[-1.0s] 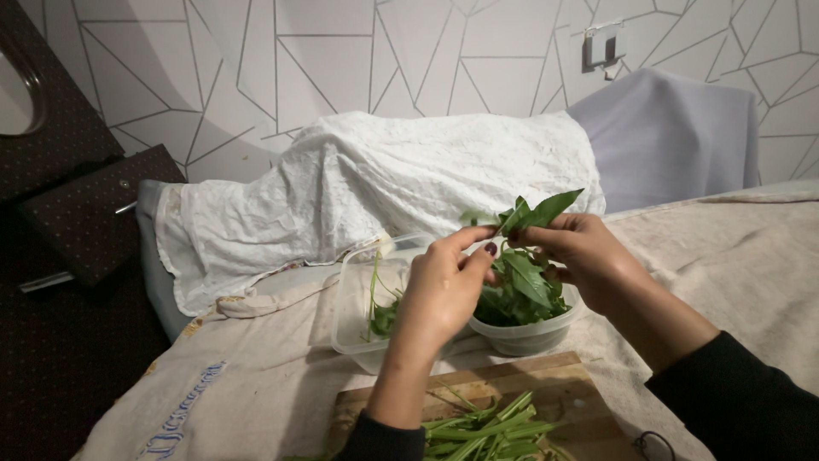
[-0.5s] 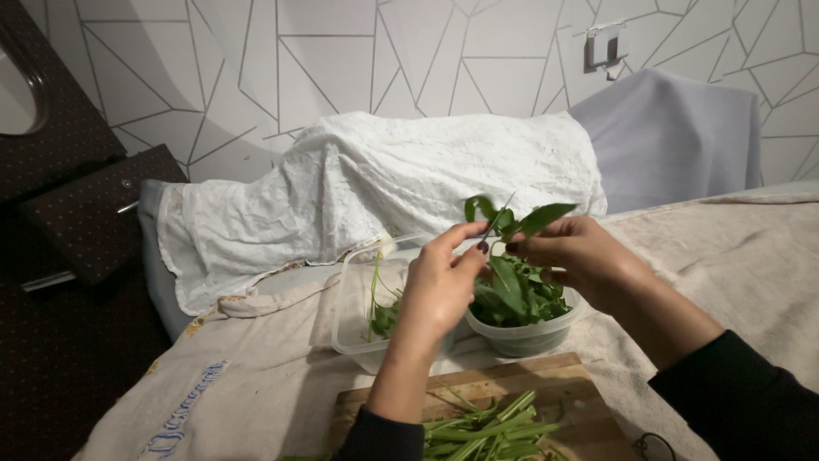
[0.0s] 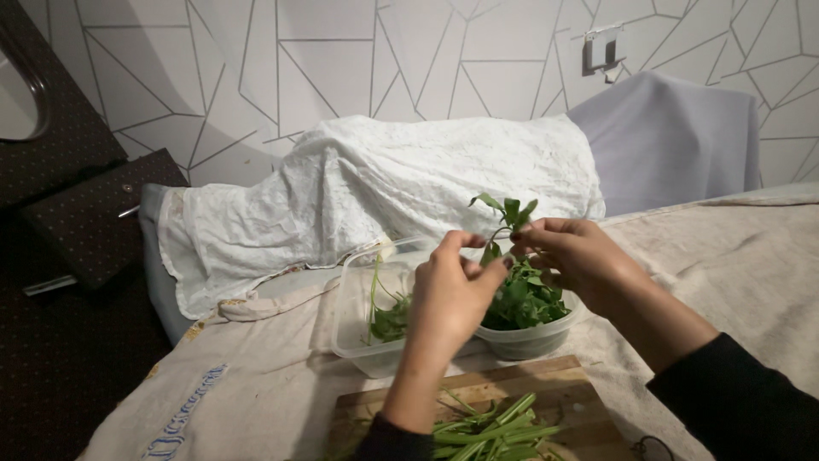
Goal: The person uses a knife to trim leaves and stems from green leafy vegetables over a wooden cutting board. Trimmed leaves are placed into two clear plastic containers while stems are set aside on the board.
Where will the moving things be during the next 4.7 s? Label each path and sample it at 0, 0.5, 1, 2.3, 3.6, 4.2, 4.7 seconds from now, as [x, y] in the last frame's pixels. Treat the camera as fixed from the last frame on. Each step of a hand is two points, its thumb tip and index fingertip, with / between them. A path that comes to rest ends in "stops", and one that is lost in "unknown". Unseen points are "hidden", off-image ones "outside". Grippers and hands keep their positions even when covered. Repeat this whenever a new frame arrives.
small kitchen knife: [481, 235] [473, 240] [463, 239] hidden [496, 245] [480, 260] [471, 249]
leafy green sprig: [508, 228] [509, 239] [525, 229] [533, 223] [546, 216] [529, 226] [551, 224]
left hand: [501, 262]/[486, 254] [484, 260]/[477, 271] [476, 256]/[471, 257] [490, 260]/[498, 236] [489, 258]/[501, 246] [482, 272]/[487, 252] [473, 261]/[488, 260]
right hand: [528, 234]/[519, 241] [518, 248]/[512, 250] [525, 242]/[512, 248] [531, 232]/[517, 235] [531, 238]/[518, 237] stops

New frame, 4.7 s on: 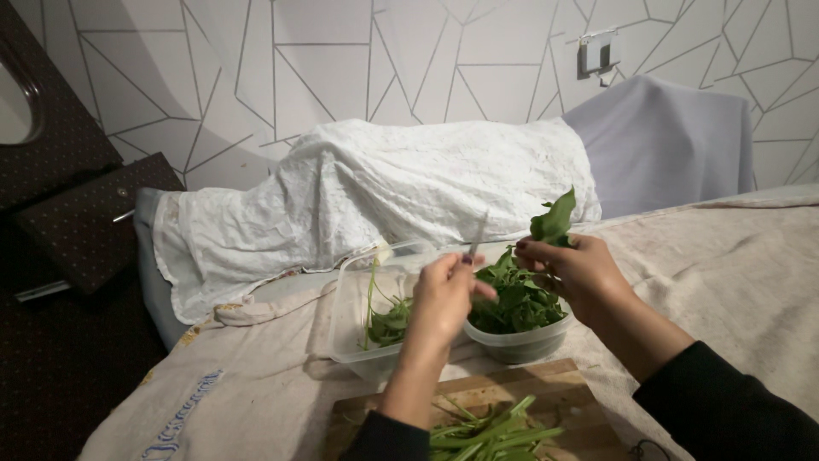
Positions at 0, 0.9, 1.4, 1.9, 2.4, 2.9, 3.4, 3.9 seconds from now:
small kitchen knife: [471, 252] [455, 281] [465, 285] [459, 268] [408, 287] [399, 284] hidden hidden
leafy green sprig: [550, 228] [531, 242] [522, 264] [508, 295] stops
left hand: [473, 265]/[488, 263] [491, 279]/[491, 282] [464, 296]/[478, 261] [456, 287]/[447, 268] [400, 302]/[399, 299] [394, 303]/[393, 299] [381, 314]/[376, 305] [378, 292]/[376, 289]
right hand: [530, 245]/[523, 248] [517, 259]/[514, 265] [536, 281]/[535, 271] [528, 282]/[512, 253] [540, 272]/[533, 254] [473, 336]/[485, 318] [534, 292]/[521, 283] [588, 159]/[569, 155]

